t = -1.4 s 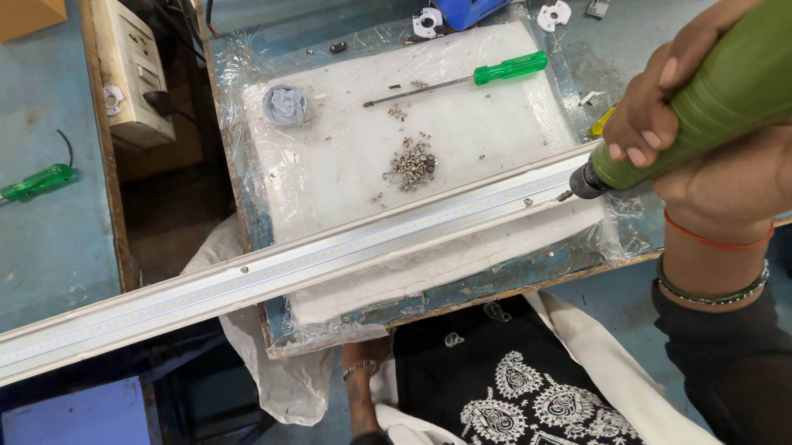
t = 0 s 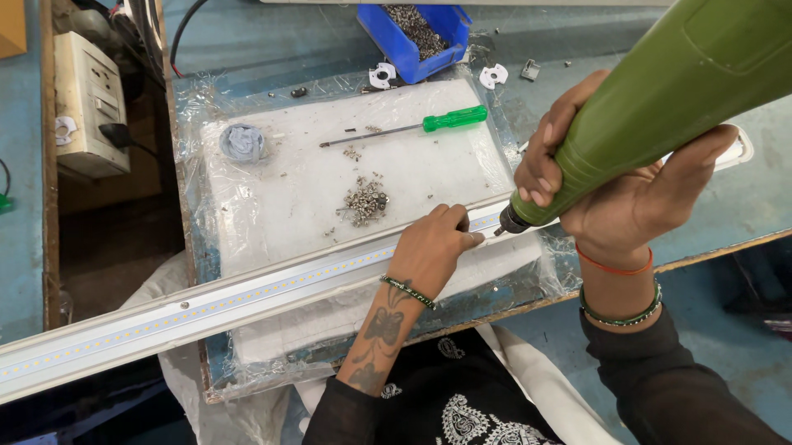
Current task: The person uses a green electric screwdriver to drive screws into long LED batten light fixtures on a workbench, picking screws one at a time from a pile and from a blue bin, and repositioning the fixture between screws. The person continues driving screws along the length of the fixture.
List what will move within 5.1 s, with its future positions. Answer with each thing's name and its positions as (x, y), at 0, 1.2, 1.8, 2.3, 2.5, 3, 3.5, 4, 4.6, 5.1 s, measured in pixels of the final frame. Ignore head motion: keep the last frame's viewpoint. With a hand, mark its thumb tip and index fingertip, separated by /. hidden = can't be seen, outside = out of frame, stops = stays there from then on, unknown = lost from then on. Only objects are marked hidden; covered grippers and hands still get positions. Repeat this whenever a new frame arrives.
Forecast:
green electric screwdriver: (643, 105) (589, 115) hidden hidden hidden hidden (569, 103) (566, 84) (564, 79) (583, 69)
small metal screw: hidden (409, 242) (413, 245) (414, 248) (413, 246) (413, 249) (448, 240) (444, 241) (442, 239) (462, 230)
left hand: (465, 244)/(476, 241) (411, 235)/(408, 225) (406, 237)/(407, 227) (411, 240)/(410, 232) (410, 240)/(412, 230) (414, 243)/(412, 231) (450, 231)/(432, 211) (448, 236)/(425, 213) (450, 232)/(430, 217) (465, 221)/(447, 204)
right hand: (744, 154)/(563, 148) (706, 145)/(533, 139) unknown

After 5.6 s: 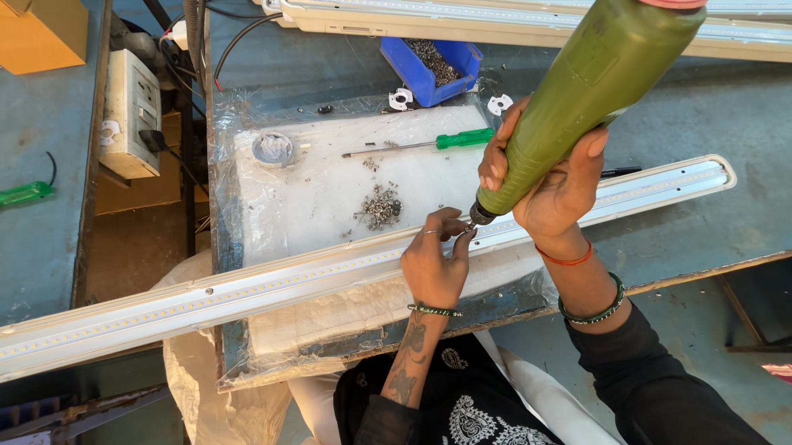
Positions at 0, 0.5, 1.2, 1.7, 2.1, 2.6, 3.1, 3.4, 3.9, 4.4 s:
green electric screwdriver: (582, 96) (584, 91) (591, 92) (598, 77) (562, 63) (420, 21) stops
long white LED batten fixture: (345, 267) (345, 267) (345, 267) (345, 267) (346, 265) (354, 264) (402, 263) (432, 257) (415, 265) (401, 273)
small yellow screwdriver: hidden hidden hidden hidden (540, 181) (546, 183) (548, 151) (552, 125) (452, 178) (334, 269)
left hand: (469, 231)/(455, 214) (475, 227)/(451, 210) (470, 229)/(459, 205) (439, 233)/(445, 222) (295, 233)/(292, 222) (306, 238)/(309, 216) (366, 234)/(365, 214) (299, 233)/(295, 208) (203, 275)/(197, 248) (189, 281)/(185, 261)
right hand: (614, 138)/(516, 135) (620, 138)/(519, 138) (622, 142)/(521, 144) (650, 114)/(535, 129) (631, 47)/(548, 65) (540, 168)/(526, 159) (539, 164)/(538, 148) (545, 133)/(544, 119) (468, 146)/(460, 198) (331, 224)/(362, 257)

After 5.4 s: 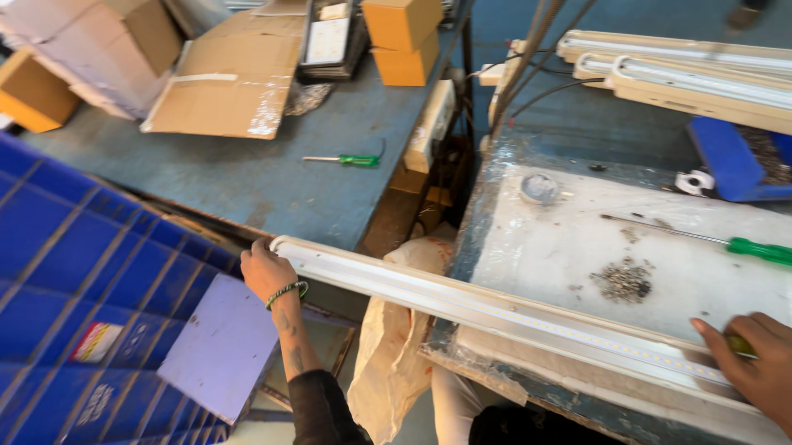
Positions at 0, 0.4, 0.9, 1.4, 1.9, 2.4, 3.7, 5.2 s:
long white LED batten fixture: (582, 336) (583, 337) (633, 352) (649, 357) (671, 364) (671, 356) (655, 352) (673, 367)
small yellow screwdriver: (739, 345) (747, 339) (758, 339) (748, 329) (752, 329) (723, 311) (722, 313) outside
left hand: (267, 247)/(269, 232) (272, 250)/(264, 241) (278, 253)/(278, 234) (281, 247)/(281, 234) (278, 255)/(275, 232) (548, 307)/(544, 300) (576, 313)/(570, 306) (720, 367)/(783, 326)
right hand: (706, 339)/(686, 317) (693, 333)/(698, 322) (710, 319)/(748, 348) (695, 314)/(732, 335) (703, 313)/(735, 328) (710, 318)/(709, 311) (709, 319)/(705, 309) outside

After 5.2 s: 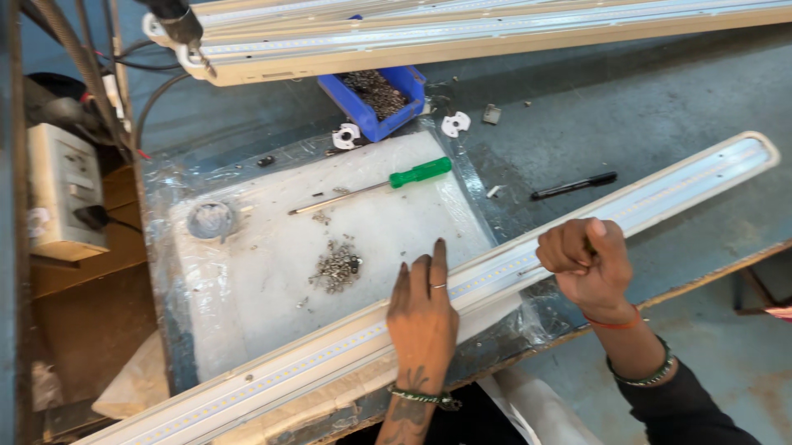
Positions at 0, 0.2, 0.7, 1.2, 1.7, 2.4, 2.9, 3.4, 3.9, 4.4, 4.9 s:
long white LED batten fixture: (396, 328) (391, 324) (361, 341) (353, 342) (352, 344) stops
small yellow screwdriver: (551, 262) (545, 261) (531, 270) (505, 281) (495, 283) (457, 217) (448, 234) stops
small metal screw: hidden hidden hidden hidden hidden hidden (436, 341) (465, 310) (491, 283) stops
left hand: (431, 291)/(439, 240) (451, 282)/(454, 233) (409, 307)/(418, 250) (412, 304)/(417, 250) (408, 307)/(408, 249) (401, 324)/(391, 327) (435, 341)/(408, 318) (463, 337)/(451, 304) (476, 316)/(477, 289) stops
right hand: (600, 221)/(591, 262) (592, 223)/(589, 263) (586, 245)/(586, 278) (542, 258)/(563, 288) (525, 260)/(557, 286) (444, 217)/(450, 203) (453, 338)/(435, 336) (496, 310)/(489, 300) (505, 284)/(497, 276) (510, 286)/(499, 280) (526, 286)/(504, 281)

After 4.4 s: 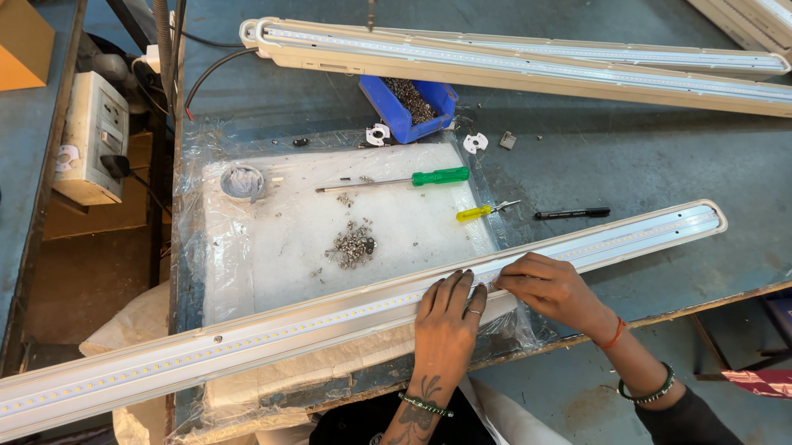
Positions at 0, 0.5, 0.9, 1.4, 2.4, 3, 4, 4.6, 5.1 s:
green electric screwdriver: (398, 61) (398, 61) (398, 61) (398, 61) (398, 61) outside (676, 191) (655, 203) (651, 208)
right hand: (508, 290)/(499, 282) (521, 293)/(503, 285) (524, 292)/(503, 286) (520, 288)/(503, 284) (507, 289)/(504, 278) outside (721, 234)/(580, 235) (688, 241)/(562, 239) (678, 245)/(554, 244)

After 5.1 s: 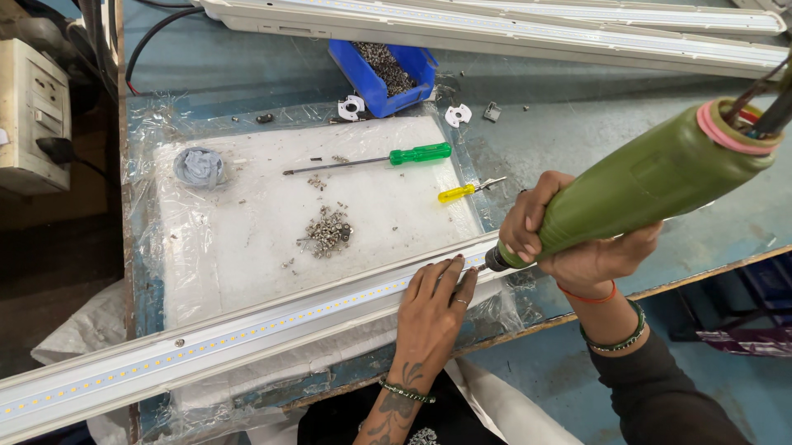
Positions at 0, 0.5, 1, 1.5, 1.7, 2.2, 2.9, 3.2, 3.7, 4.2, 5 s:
green electric screwdriver: (643, 185) (641, 199) (638, 219) (618, 184) (583, 195) (548, 160) (544, 158) (538, 165) (521, 166) (518, 164) (486, 129)
long white LED batten fixture: (332, 307) (332, 307) (332, 307) (327, 306) (321, 311) (221, 324) (198, 328) stops
small metal screw: (476, 269) (473, 269) (473, 269) (433, 272) (417, 273) (380, 276) hidden hidden hidden (371, 266) (353, 268)
left hand: (460, 299)/(470, 271) (459, 298)/(468, 269) (466, 293)/(467, 269) (471, 283)/(462, 241) (470, 286)/(460, 241) (377, 298)/(365, 262) (369, 306)/(360, 280) (362, 285)/(366, 280) (375, 278)/(365, 277) (368, 267)/(362, 263) (351, 271)/(350, 261)
right hand: (674, 229)/(542, 227) (674, 246)/(541, 233) (668, 264)/(535, 245) (668, 225)/(540, 228) (645, 219)/(536, 229) (613, 202)/(512, 197) (607, 197)/(504, 203) (608, 212)/(492, 198) (582, 205)/(483, 192) (583, 210)/(477, 190) (548, 180)/(437, 194)

